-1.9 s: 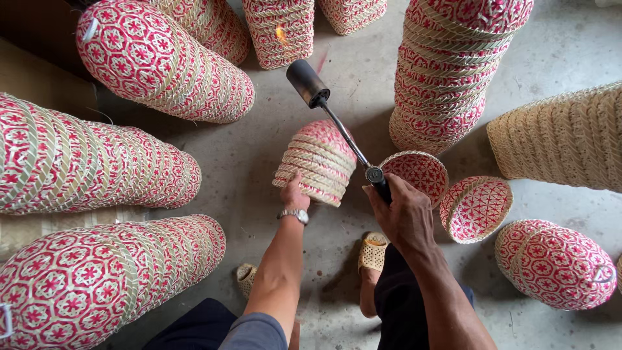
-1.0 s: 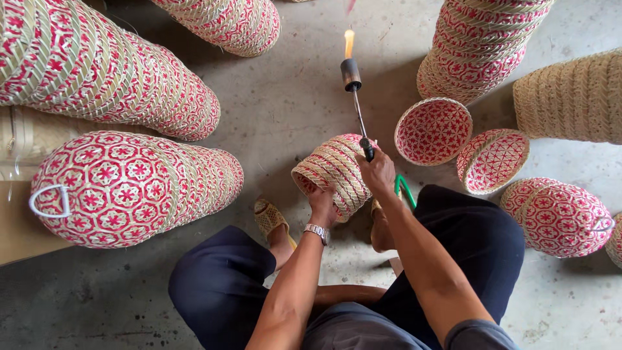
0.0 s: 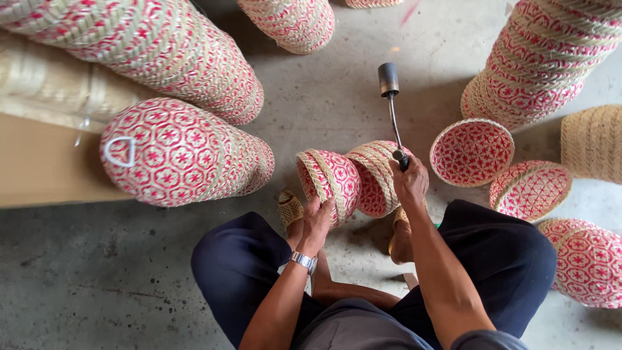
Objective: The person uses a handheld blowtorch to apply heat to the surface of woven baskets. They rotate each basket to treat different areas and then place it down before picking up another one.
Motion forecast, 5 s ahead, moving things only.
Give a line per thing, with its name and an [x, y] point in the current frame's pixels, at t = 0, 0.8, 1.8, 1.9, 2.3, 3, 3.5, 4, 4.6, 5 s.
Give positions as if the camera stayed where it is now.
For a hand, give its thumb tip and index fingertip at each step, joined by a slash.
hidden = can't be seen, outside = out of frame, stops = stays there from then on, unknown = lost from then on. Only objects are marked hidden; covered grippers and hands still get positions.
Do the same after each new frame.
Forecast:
handheld gas blowtorch: [395, 122] [407, 156] [408, 209] [407, 208] [387, 219] [409, 220] [404, 215] [385, 242] [418, 207] [421, 196]
short stack of nested red woven baskets: [381, 170] [383, 209] outside stops
red patterned woven dome basket: [328, 185] [334, 228] [211, 172] [211, 156] [202, 127] [213, 183] [246, 211] [271, 172] [246, 127] [237, 169]
left hand: [333, 198]/[334, 194] [335, 238]/[340, 239] [107, 203]/[129, 170] [115, 194]/[138, 160] [119, 182]/[142, 145] [104, 191]/[133, 211] [184, 215]/[202, 212] [232, 178]/[239, 180] [191, 170]/[197, 150] [158, 194]/[165, 184]
right hand: [389, 162]/[400, 160] [384, 204]/[391, 209] [472, 271]/[493, 253] [467, 274]/[482, 254] [440, 285]/[454, 263] [464, 280]/[463, 255] [456, 275]/[469, 260] [443, 297]/[466, 283] [460, 274]/[466, 255] [468, 252]/[474, 243]

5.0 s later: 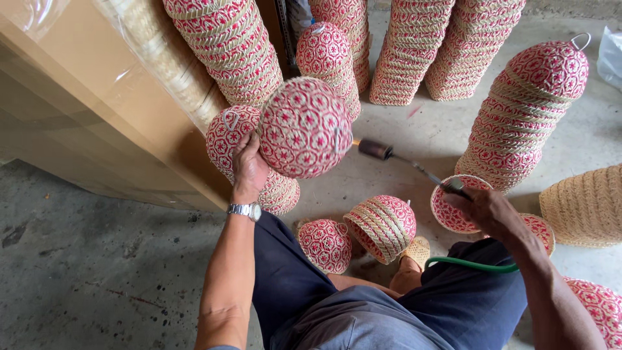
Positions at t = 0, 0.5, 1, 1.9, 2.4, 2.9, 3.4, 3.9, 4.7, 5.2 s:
handheld gas blowtorch: [416, 166] [418, 139] [434, 120] [435, 116] [403, 148] [372, 180] [375, 176] [387, 182] [408, 158] [396, 166]
red patterned woven dome basket: [304, 127] [303, 127] [322, 118] [383, 186] [362, 173] [321, 140] [308, 134] [304, 128] [325, 143] [346, 143]
left hand: [254, 133]/[260, 128] [311, 157]/[312, 153] [330, 175]/[326, 176] [352, 169]/[330, 142] [321, 186]/[326, 182] [305, 181]/[295, 164] [306, 183]/[287, 167] [303, 173]/[287, 161] [300, 174]/[300, 163] [313, 161]/[313, 157]
right hand: [449, 200]/[454, 203] [454, 185]/[458, 180] [463, 166]/[475, 165] [430, 172]/[440, 176] [424, 190]/[424, 186] [400, 213]/[406, 206] [402, 215]/[408, 205] [411, 221]/[417, 215] [430, 198]/[432, 193] [419, 196]/[422, 194]

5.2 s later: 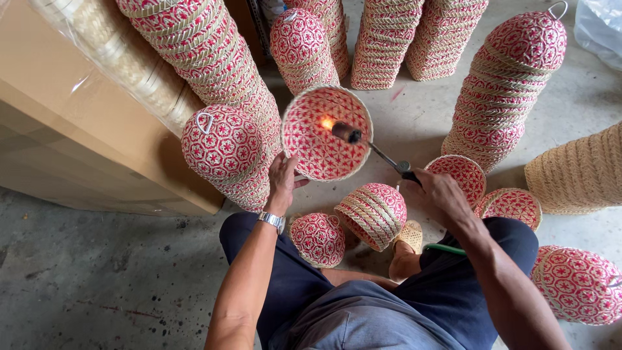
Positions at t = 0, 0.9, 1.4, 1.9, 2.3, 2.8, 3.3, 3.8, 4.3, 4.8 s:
handheld gas blowtorch: [379, 153] [374, 146] [408, 112] [404, 128] [394, 165] [420, 141] [414, 135] [418, 125] [439, 123] [406, 138]
red patterned woven dome basket: [327, 133] [318, 162] [357, 173] [325, 166] [285, 122] [232, 117] [218, 138] [208, 134] stops
left hand: [294, 155]/[295, 150] [277, 156]/[279, 161] [320, 185]/[298, 160] [296, 174]/[302, 175] [249, 144]/[254, 131] [197, 148]/[199, 137] [205, 143]/[168, 140] [274, 165]/[258, 148] [353, 215]/[355, 221] [368, 199]/[366, 205]
right hand: [404, 181]/[407, 178] [414, 179]/[421, 192] [401, 164]/[412, 172] [432, 165]/[437, 181] [426, 196]/[423, 192] [440, 187]/[443, 199] [438, 185]/[440, 194] [432, 167]/[435, 179] [433, 162]/[434, 161] [403, 173]/[418, 177]

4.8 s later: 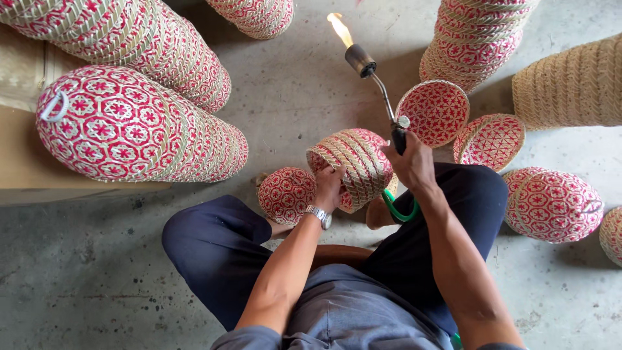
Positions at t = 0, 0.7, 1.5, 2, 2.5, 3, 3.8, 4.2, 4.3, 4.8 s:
handheld gas blowtorch: [384, 97] [382, 107] [351, 112] [390, 96] [372, 145] [366, 148] [379, 147] [371, 134] [359, 136] [371, 157]
short stack of nested red woven baskets: [351, 167] [329, 170] [343, 233] stops
red patterned woven dome basket: hidden hidden [317, 176] [325, 197] [256, 149] [216, 140] [208, 107] [215, 147] [223, 146] [215, 126]
red patterned woven dome basket: hidden hidden [341, 312] [299, 330] hidden hidden outside stops
left hand: [344, 165]/[342, 171] [327, 184]/[329, 185] [325, 187]/[334, 180] [327, 194]/[333, 200] [206, 149]/[219, 157] [133, 162]/[155, 139] [143, 149]/[158, 126] [137, 155]/[160, 160] [156, 146]/[176, 160] [155, 142]/[170, 137]
right hand: [381, 147]/[399, 148] [368, 158]/[392, 157] [336, 182]/[370, 175] [379, 150]/[402, 147] [414, 191]/[423, 197] [416, 198]/[416, 188] [421, 199]/[423, 197] [421, 184]/[426, 184] [409, 189]/[418, 183] [416, 202]/[425, 196]

